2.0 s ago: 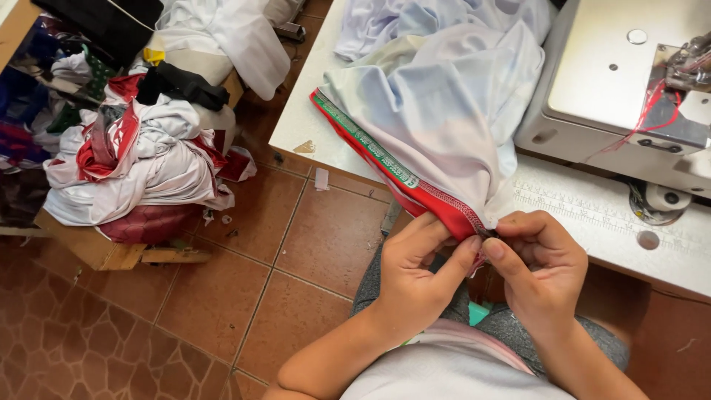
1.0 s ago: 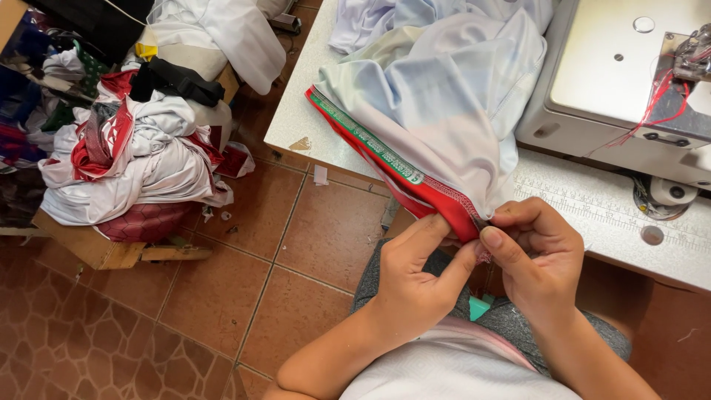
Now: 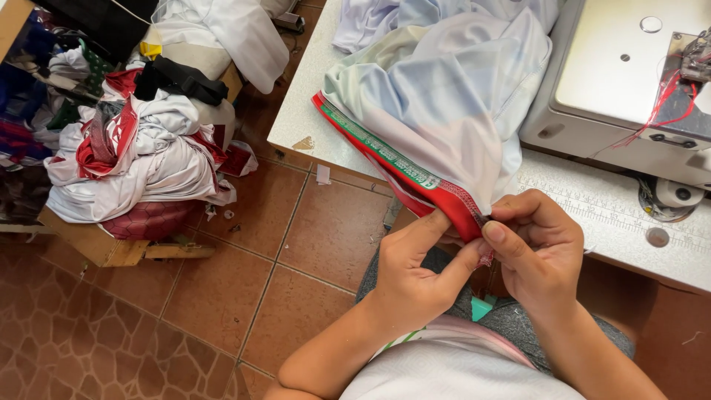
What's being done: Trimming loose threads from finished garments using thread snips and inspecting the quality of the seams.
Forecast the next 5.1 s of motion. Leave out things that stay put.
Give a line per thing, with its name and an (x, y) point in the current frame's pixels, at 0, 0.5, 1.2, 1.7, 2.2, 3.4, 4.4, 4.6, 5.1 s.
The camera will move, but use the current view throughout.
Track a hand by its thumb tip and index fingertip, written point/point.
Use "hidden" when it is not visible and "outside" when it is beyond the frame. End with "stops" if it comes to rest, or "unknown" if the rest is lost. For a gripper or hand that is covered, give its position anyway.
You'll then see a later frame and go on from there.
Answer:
dark thread snips: (489, 220) (486, 215) (485, 210) (485, 213) (487, 213) (490, 209) (489, 208) (490, 208) (488, 201)
left hand: (486, 241)/(478, 239) (466, 224)/(471, 222) (479, 233)/(475, 232) (476, 232)/(477, 231) (477, 224)/(478, 226) (487, 233)/(480, 228) (475, 216)/(482, 205) (482, 222)/(478, 222) (479, 224)/(485, 211)
right hand: (492, 228)/(499, 218) (491, 229)/(495, 217) (489, 222)/(495, 220) (489, 222)/(494, 213) (494, 224)/(497, 215) (496, 218)/(503, 216) (496, 221)/(498, 210) (495, 219)/(498, 211) (495, 210)/(503, 213)

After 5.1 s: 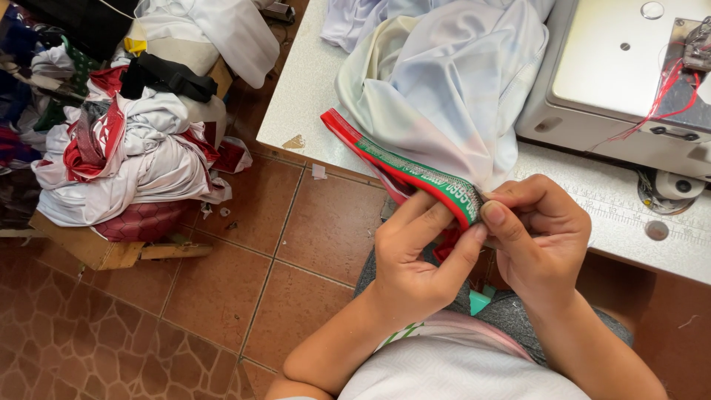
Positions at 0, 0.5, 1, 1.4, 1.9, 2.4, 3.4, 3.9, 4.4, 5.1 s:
left hand: (476, 225)/(481, 211) (478, 224)/(473, 221) (465, 208)/(471, 210) (476, 219)/(472, 222) (469, 213)/(473, 214) (475, 218)/(480, 209) (467, 212)/(476, 209) (480, 219)/(481, 218) (477, 219)/(477, 213) (475, 213)/(478, 204)

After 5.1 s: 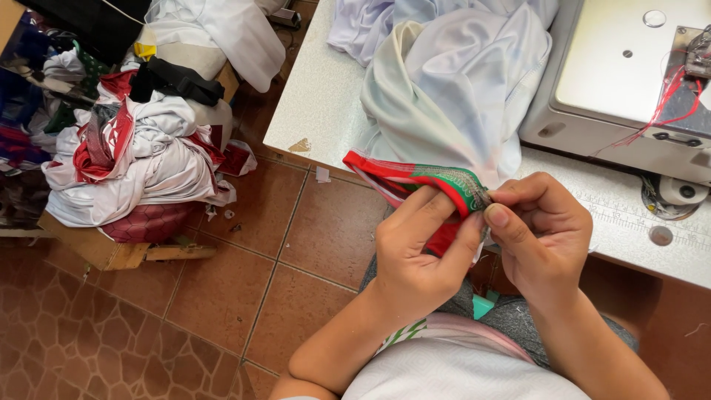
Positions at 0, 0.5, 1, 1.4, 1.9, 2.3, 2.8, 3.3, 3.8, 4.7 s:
left hand: (477, 213)/(480, 204) (485, 224)/(481, 223) (478, 217)/(477, 211) (474, 216)/(474, 221) (478, 215)/(479, 205) (468, 209)/(473, 200) (476, 219)/(479, 207) (475, 212)/(477, 199) (477, 216)/(478, 206) (479, 216)/(475, 197)

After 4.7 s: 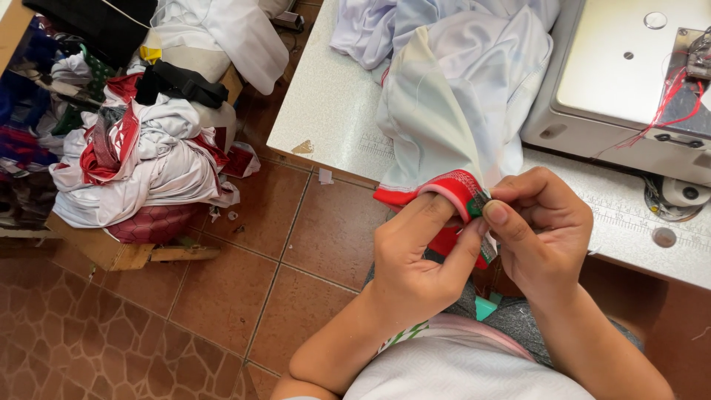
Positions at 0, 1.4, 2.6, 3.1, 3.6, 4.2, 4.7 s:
left hand: (477, 218)/(473, 198) (470, 213)/(476, 200) (475, 215)/(473, 203) (471, 211)/(480, 202) (482, 219)/(476, 201) (489, 221)/(484, 215) (471, 211)/(477, 207)

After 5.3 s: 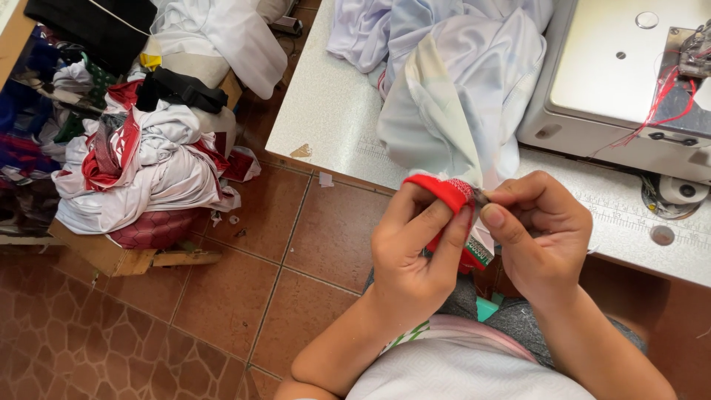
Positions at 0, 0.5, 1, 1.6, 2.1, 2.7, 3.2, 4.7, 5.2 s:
white jersey with red trim: (453, 113) (453, 114) (453, 114) (459, 114) (487, 100) (448, 136) (442, 143) (436, 142) (434, 149)
dark thread snips: (483, 199) (484, 201) (485, 196) (537, 222) outside (535, 289) (531, 276) (511, 298) (504, 278)
left hand: (465, 209)/(474, 197) (478, 220)/(477, 214) (477, 222)/(478, 209) (499, 237)/(477, 209) outside (479, 265)/(476, 287) (478, 267)/(475, 253) (414, 220)/(396, 180) (449, 264)/(444, 246)
right hand: (492, 212)/(499, 201) (491, 213)/(499, 203) (494, 205)/(500, 206) (504, 269)/(539, 173) (678, 201)/outside (508, 286)/(543, 273) (511, 274)/(516, 258) (478, 292)/(503, 297) (496, 282)/(502, 256)

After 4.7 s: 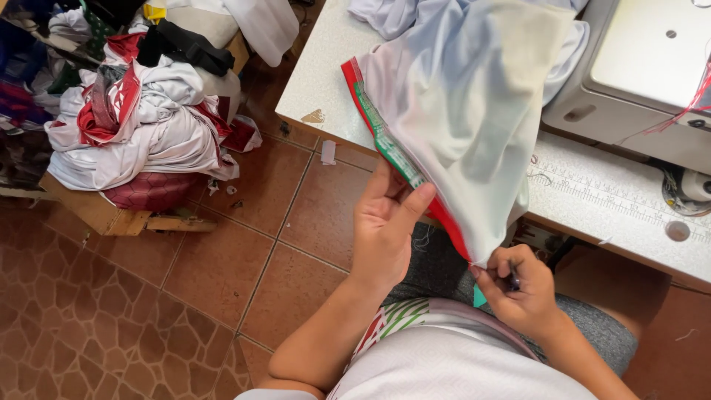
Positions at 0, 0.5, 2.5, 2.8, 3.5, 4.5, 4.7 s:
white jersey with red trim: (455, 111) (455, 115) (514, 142) (498, 111) (480, 151) (465, 129) (466, 129)
dark thread snips: (513, 279) (513, 254) hidden hidden (567, 346) (516, 237) (512, 236)
left hand: (428, 188)/(412, 145) (459, 237)/(455, 218) (294, 52)/(336, 41) outside/(337, 27) (504, 238)/(499, 245) (480, 229)/(482, 217) (477, 232)/(481, 217)
right hand: (480, 271)/(505, 277) (506, 258)/(513, 232) unknown

